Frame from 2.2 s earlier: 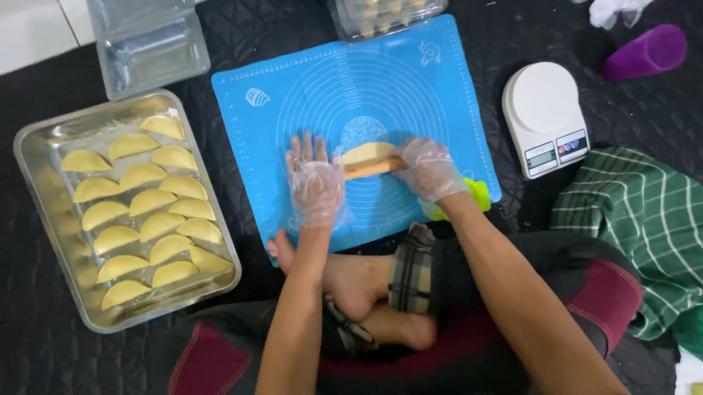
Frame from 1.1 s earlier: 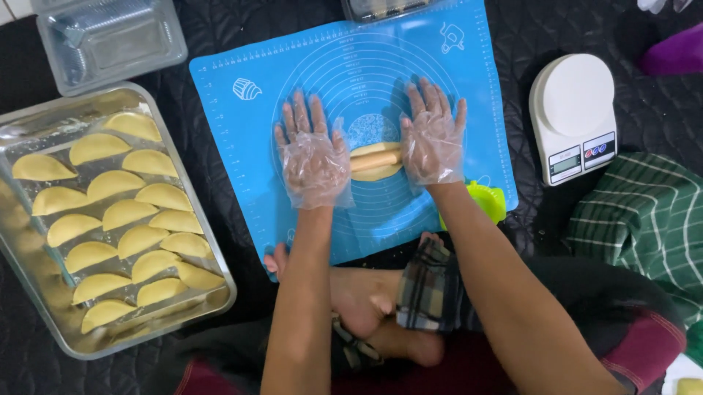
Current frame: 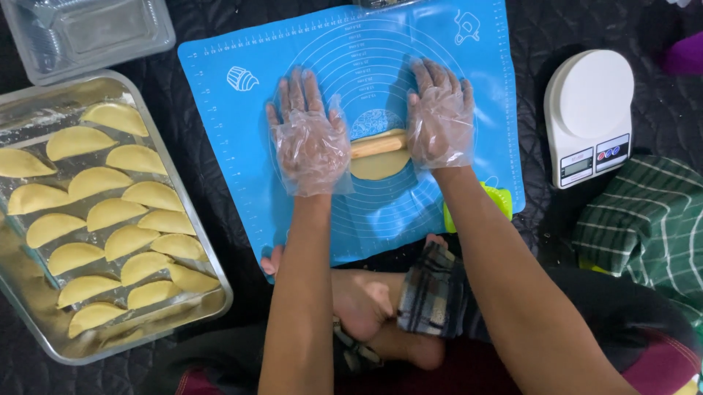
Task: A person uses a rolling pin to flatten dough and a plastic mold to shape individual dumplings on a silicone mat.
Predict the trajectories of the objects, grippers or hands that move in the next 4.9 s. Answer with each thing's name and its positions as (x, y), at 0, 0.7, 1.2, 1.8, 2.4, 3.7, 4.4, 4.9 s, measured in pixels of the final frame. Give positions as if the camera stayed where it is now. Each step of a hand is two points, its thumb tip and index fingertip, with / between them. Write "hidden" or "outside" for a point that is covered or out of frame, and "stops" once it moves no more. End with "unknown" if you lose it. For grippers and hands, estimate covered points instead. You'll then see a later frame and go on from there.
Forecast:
wooden rolling pin: (378, 145) (377, 138) (377, 135) (376, 129) (374, 126) (370, 113) (367, 104) (367, 100)
flattened piece of dough: (379, 155) (379, 153) (378, 151) (377, 150) (377, 149) (374, 144) stops
left hand: (333, 104)/(307, 70) (328, 90)/(302, 61) (322, 85)/(300, 56) (320, 83)/(296, 49) (317, 78)/(295, 42) (318, 63)/(296, 24) (318, 51)/(303, 18) (319, 39)/(308, 13)
right hand: (409, 92)/(413, 58) (410, 80)/(414, 49) (412, 75)/(415, 46) (413, 68)/(417, 42) (415, 62)/(417, 42) (423, 49)/(414, 35) (416, 42)/(408, 49) (404, 54)/(403, 38)

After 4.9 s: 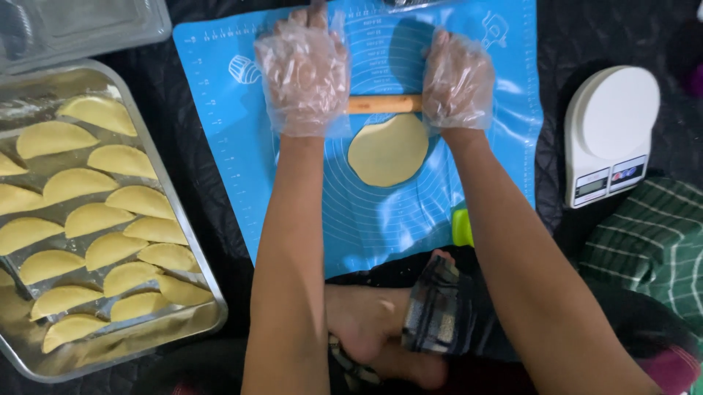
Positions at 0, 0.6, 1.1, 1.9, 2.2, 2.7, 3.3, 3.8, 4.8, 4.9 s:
wooden rolling pin: (383, 104) (386, 139) (385, 164) (388, 185) (389, 197) (384, 182) (386, 163) (380, 133) (376, 102) (378, 111)
left hand: (335, 34)/(324, 3) (350, 104)/(326, 67) (360, 160)/(331, 127) (369, 200)/(345, 171) (369, 220)/(347, 191) (373, 200)/(342, 167) (363, 158)/(337, 125) (350, 98)/(325, 60) (343, 43)/(324, 1) (349, 59)/(325, 16)
right hand: (429, 58)/(428, 39) (431, 103)/(446, 69) (432, 147)/(448, 108) (412, 197)/(450, 160) (411, 214)/(453, 176) (413, 185)/(446, 146) (417, 136)/(449, 96) (433, 89)/(452, 42) (443, 42)/(470, 15) (445, 60)/(473, 16)

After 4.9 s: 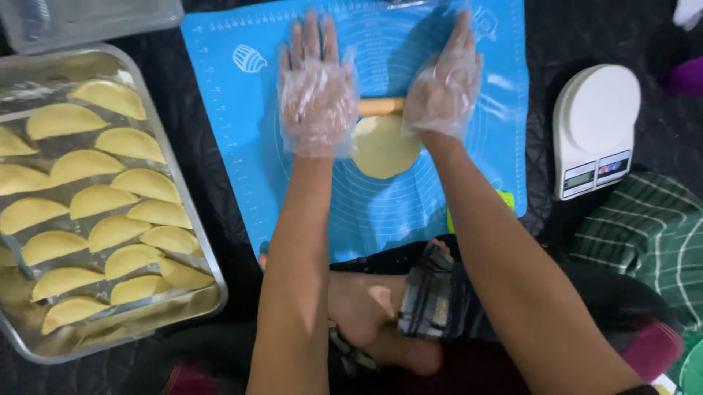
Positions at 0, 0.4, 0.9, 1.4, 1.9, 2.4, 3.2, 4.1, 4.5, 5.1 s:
wooden rolling pin: (376, 106) (380, 130) (381, 143) (380, 165) (384, 226) (392, 210) (386, 206) stops
left hand: (348, 56)/(327, 14) (352, 102)/(328, 69) (365, 128)/(323, 99) (357, 160)/(334, 131) (283, 258)/(311, 216) (380, 221)/(367, 196) (379, 214)/(368, 191) (376, 211)/(374, 197) (382, 218)/(371, 197) (380, 222)/(369, 200)
right hand: (440, 59)/(466, 16) (437, 116)/(460, 63) (435, 131)/(455, 90) (436, 170)/(451, 124) (431, 203)/(432, 190) (414, 114)/(418, 97) (397, 126)/(399, 125) (380, 182)/(371, 171) (388, 191)/(382, 168) (385, 190)/(391, 143)

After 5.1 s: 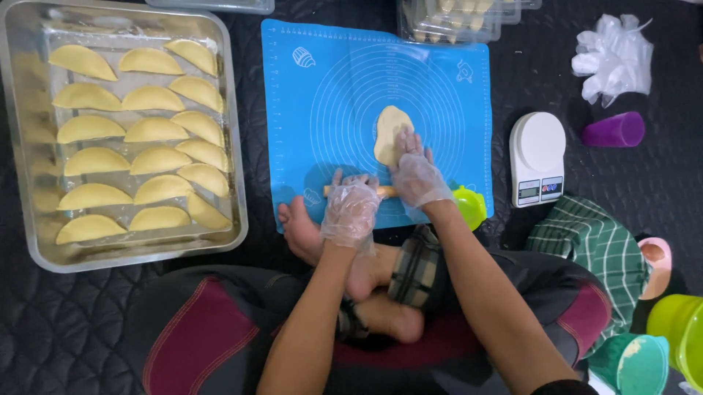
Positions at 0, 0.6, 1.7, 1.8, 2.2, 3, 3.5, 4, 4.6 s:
wooden rolling pin: (387, 191) (386, 190) (382, 157) (382, 155) (383, 148) (382, 128) (380, 122) (378, 115) (376, 110)
left hand: (384, 199)/(375, 182) (381, 199)/(375, 181) (369, 160)/(367, 146) (378, 153)/(368, 140) (364, 108)/(347, 93) (355, 89)/(345, 59) (349, 81)/(334, 50) (343, 69)/(329, 41) (338, 65)/(328, 37)
right hand: (392, 170)/(400, 134) (411, 159)/(410, 132) (422, 138)/(443, 135) (426, 136)/(442, 126) (422, 134)/(430, 100) (418, 99)/(431, 68) (422, 86)/(434, 64) (427, 73)/(438, 59) (440, 68)/(443, 62)

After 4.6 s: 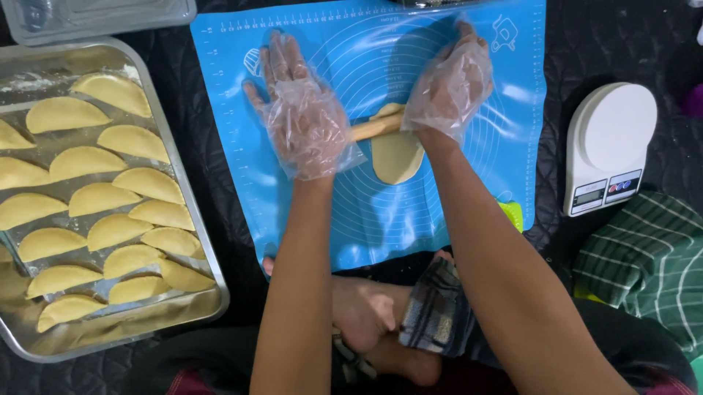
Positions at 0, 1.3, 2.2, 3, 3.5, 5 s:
wooden rolling pin: (368, 129) (361, 116) (379, 133) (363, 99) (377, 170) (379, 106)
left hand: (307, 72)/(285, 35) (336, 61)/(311, 14) (295, 145)/(280, 87) (332, 116)/(347, 92) (375, 175)/(375, 162) (325, 19)/outside
right hand: (460, 55)/(466, 41) (461, 39)/(464, 31) (479, 68)/(485, 57) (512, 99)/(501, 91) (457, 119)/(462, 107) (444, 47)/(437, 33)

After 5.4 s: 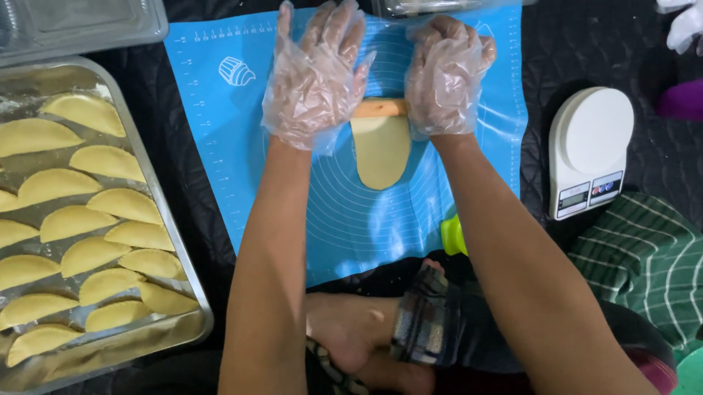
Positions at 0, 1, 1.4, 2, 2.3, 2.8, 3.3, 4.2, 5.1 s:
wooden rolling pin: (357, 109) (362, 134) (366, 147) (360, 110) (356, 109) (463, 179) (524, 154) (492, 164) (492, 164)
flattened piece of dough: (381, 144) (380, 158) (383, 164) (379, 149) (379, 149) (379, 149) (374, 146) (394, 168) (378, 159)
left hand: (365, 65)/(360, 14) (341, 95)/(318, 47) (358, 147)/(332, 106) (349, 110)/(336, 81) (339, 124)/(333, 117) (431, 208)/(422, 194) (352, 102)/(326, 115) (403, 152)/(407, 147) (352, 161)/(351, 154)
right hand: (424, 42)/(407, 36) (405, 95)/(427, 49) (408, 123)/(440, 78) (512, 117)/(519, 86) (567, 150)/(534, 111) (439, 188)/(431, 177) (513, 155)/(511, 148) (412, 180)/(422, 147) (390, 151)/(389, 142)

